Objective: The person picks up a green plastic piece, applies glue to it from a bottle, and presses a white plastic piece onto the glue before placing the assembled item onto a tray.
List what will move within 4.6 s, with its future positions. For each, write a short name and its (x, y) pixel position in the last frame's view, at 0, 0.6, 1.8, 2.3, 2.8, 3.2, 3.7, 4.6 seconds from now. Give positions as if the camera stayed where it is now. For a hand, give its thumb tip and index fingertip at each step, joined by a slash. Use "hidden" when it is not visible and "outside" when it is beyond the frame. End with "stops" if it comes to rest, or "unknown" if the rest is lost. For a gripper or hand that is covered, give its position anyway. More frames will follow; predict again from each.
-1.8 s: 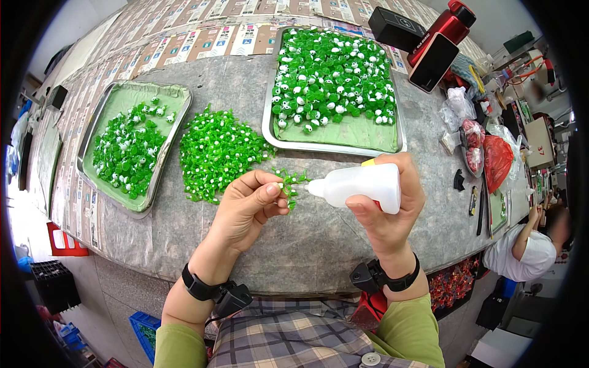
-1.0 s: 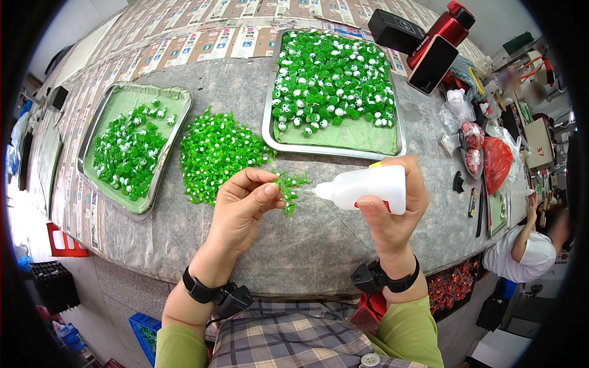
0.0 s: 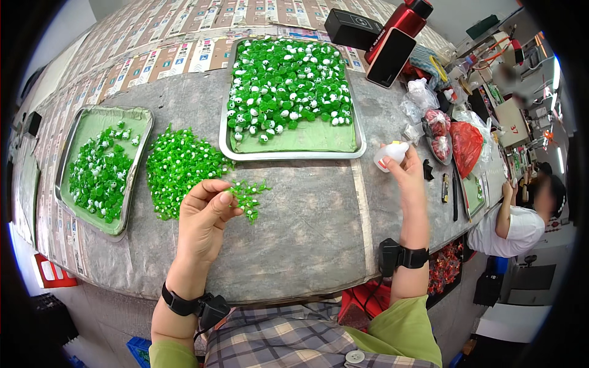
small green plastic piece: (232, 191) (233, 189) (251, 205) (249, 199) (255, 205) (250, 198) hidden hidden
white and green panda-head piece: hidden (283, 130) (259, 202) (259, 198) (262, 203) (257, 195) hidden hidden
small green plastic piece: hidden hidden hidden hidden hidden hidden (255, 214) (244, 196)
left hand: (225, 193)/(226, 186) (226, 190)/(227, 184) (244, 209)/(245, 199) (243, 202)/(242, 195) (251, 211)/(248, 205) (243, 200)/(242, 196) (127, 171)/(142, 155) (233, 196)/(240, 189)
right hand: (388, 157)/(393, 144) (290, 140)/(296, 133) (268, 204)/(259, 193) (267, 203)/(265, 190) (269, 205)/(258, 189) (265, 200)/(257, 189) (261, 219)/(263, 210) (303, 182)/(309, 178)

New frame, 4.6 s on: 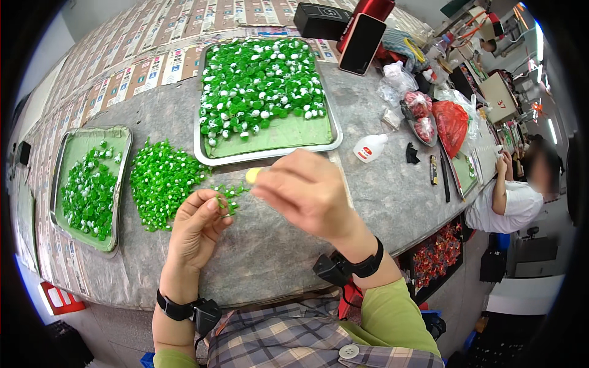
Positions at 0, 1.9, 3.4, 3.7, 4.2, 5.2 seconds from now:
white plastic glue bottle: (370, 147) (279, 194) (293, 185) (360, 123) (371, 152) (371, 152)
small green plastic piece: (220, 201) hidden (215, 196) (207, 198) (211, 194) (224, 204)
right hand: (271, 180)/(276, 175) (258, 216)/(286, 174) (274, 201)/(301, 167) (360, 129)/(367, 114) (396, 137)/(416, 122) (245, 188)/(235, 171)

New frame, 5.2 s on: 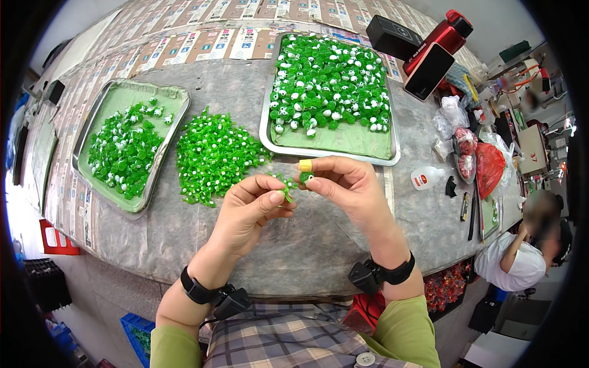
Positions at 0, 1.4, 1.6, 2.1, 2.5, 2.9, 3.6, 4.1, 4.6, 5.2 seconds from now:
white plastic glue bottle: (426, 178) (426, 178) (426, 178) (426, 178) (426, 178) (426, 178) (426, 178) (427, 175) (427, 172) (380, 186)
small green plastic piece: (287, 194) (286, 196) (287, 195) (291, 201) (290, 199) (143, 143) hidden hidden hidden hidden
white and green panda-head piece: (306, 178) (297, 192) (298, 192) (299, 198) (296, 197) (144, 140) hidden hidden hidden hidden
small green plastic piece: hidden hidden hidden hidden hidden hidden (288, 196) (273, 187) (280, 187) (273, 187)
left hand: (276, 193)/(280, 185) (281, 197)/(281, 190) (283, 198)/(283, 191) (287, 204)/(284, 198) (286, 203)/(283, 197) (148, 155)/(164, 140) (289, 203)/(288, 183) (267, 186)/(266, 182) (273, 188)/(277, 180) (266, 187)/(268, 182)
right hand: (313, 183)/(305, 164) (305, 198)/(304, 186) (306, 199)/(304, 188) (306, 202)/(297, 187) (304, 197)/(293, 188) (298, 200)/(300, 192) (294, 202)/(301, 191) (423, 174)/(425, 172) (418, 174)/(427, 163) (372, 201)/(398, 166)

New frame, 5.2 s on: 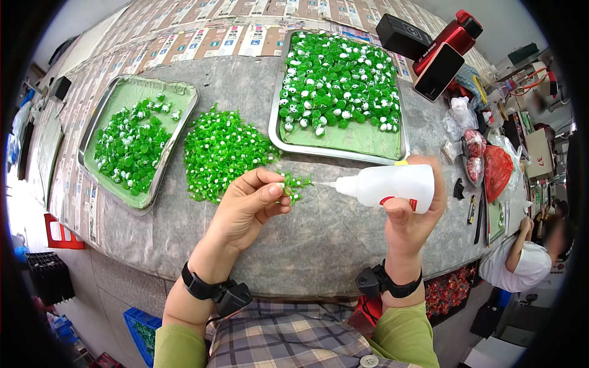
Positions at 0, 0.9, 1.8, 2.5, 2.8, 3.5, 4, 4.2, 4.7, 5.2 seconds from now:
white plastic glue bottle: (391, 187) (370, 192) (369, 195) (436, 167) (436, 180) stops
white and green panda-head piece: (319, 132) (319, 132) (319, 132) (319, 132) (319, 132) (326, 128) (312, 180) (313, 186) stops
right hand: (383, 202)/(409, 166) (350, 209)/(380, 181) (350, 208)/(379, 183) (432, 168)/(439, 156) (460, 169)/(483, 164) (327, 137)/(333, 129) (314, 185)/(309, 171) (313, 186)/(310, 175) (312, 187)/(305, 175) (312, 194)/(312, 178)

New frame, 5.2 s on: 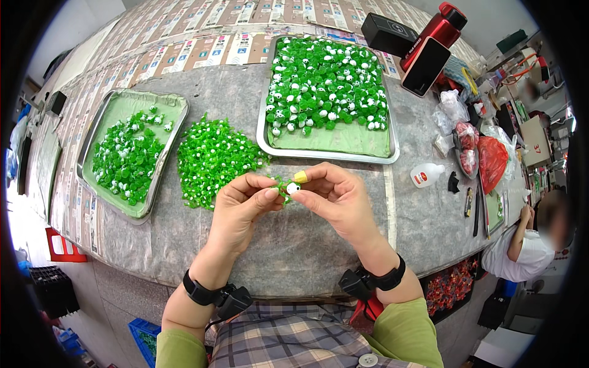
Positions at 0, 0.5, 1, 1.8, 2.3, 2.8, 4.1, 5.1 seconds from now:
white plastic glue bottle: (425, 175) (425, 175) (425, 175) (425, 175) (425, 175) (425, 175) (434, 143) (354, 197)
small green plastic piece: (280, 190) (280, 193) (286, 198) (153, 149) hidden hidden hidden hidden
white and green panda-head piece: (293, 189) (293, 192) (294, 197) (152, 145) hidden hidden hidden hidden
small green plastic piece: hidden hidden hidden hidden (294, 192) (289, 198) (279, 192) (279, 192)
left hand: (271, 190)/(272, 183) (276, 196)/(275, 189) (280, 202)/(277, 194) (157, 161)/(166, 148) (271, 192)/(271, 176) (280, 195)/(286, 191) (267, 190)/(271, 183) (270, 190)/(274, 189)
right hand: (300, 195)/(299, 180) (300, 198)/(297, 187) (301, 200)/(295, 187) (301, 195)/(301, 187) (300, 200)/(307, 189) (299, 195)/(302, 185) (429, 160)/(429, 132) (325, 218)/(362, 179)

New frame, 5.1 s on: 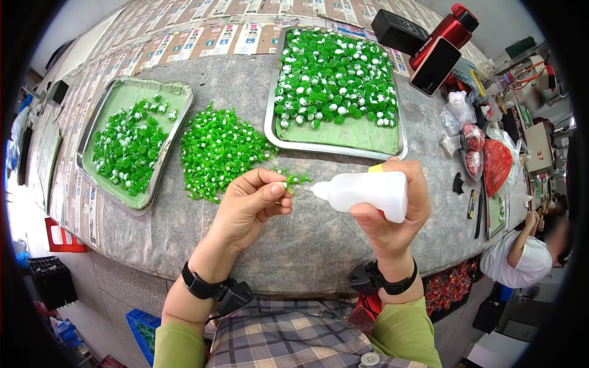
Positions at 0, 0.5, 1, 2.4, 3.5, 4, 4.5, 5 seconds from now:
white plastic glue bottle: (364, 193) (367, 186) (367, 193) (438, 172) stops
small green plastic piece: (286, 186) (283, 183) (284, 182) (279, 177) (291, 189) (290, 186) (292, 190) (294, 195)
left hand: (277, 184)/(280, 182) (275, 183)/(280, 183) (276, 184)/(276, 176) (271, 178)/(272, 171) (280, 188)/(284, 181) (278, 185)/(282, 178) (286, 193)/(286, 186) (292, 201)/(289, 192)
right hand: (336, 214)/(376, 175) (345, 204)/(380, 171) (343, 207)/(377, 176) (360, 126)/(358, 119) (310, 191)/(305, 185) (311, 194)/(307, 179) (307, 196)/(304, 183) (310, 194)/(298, 181)

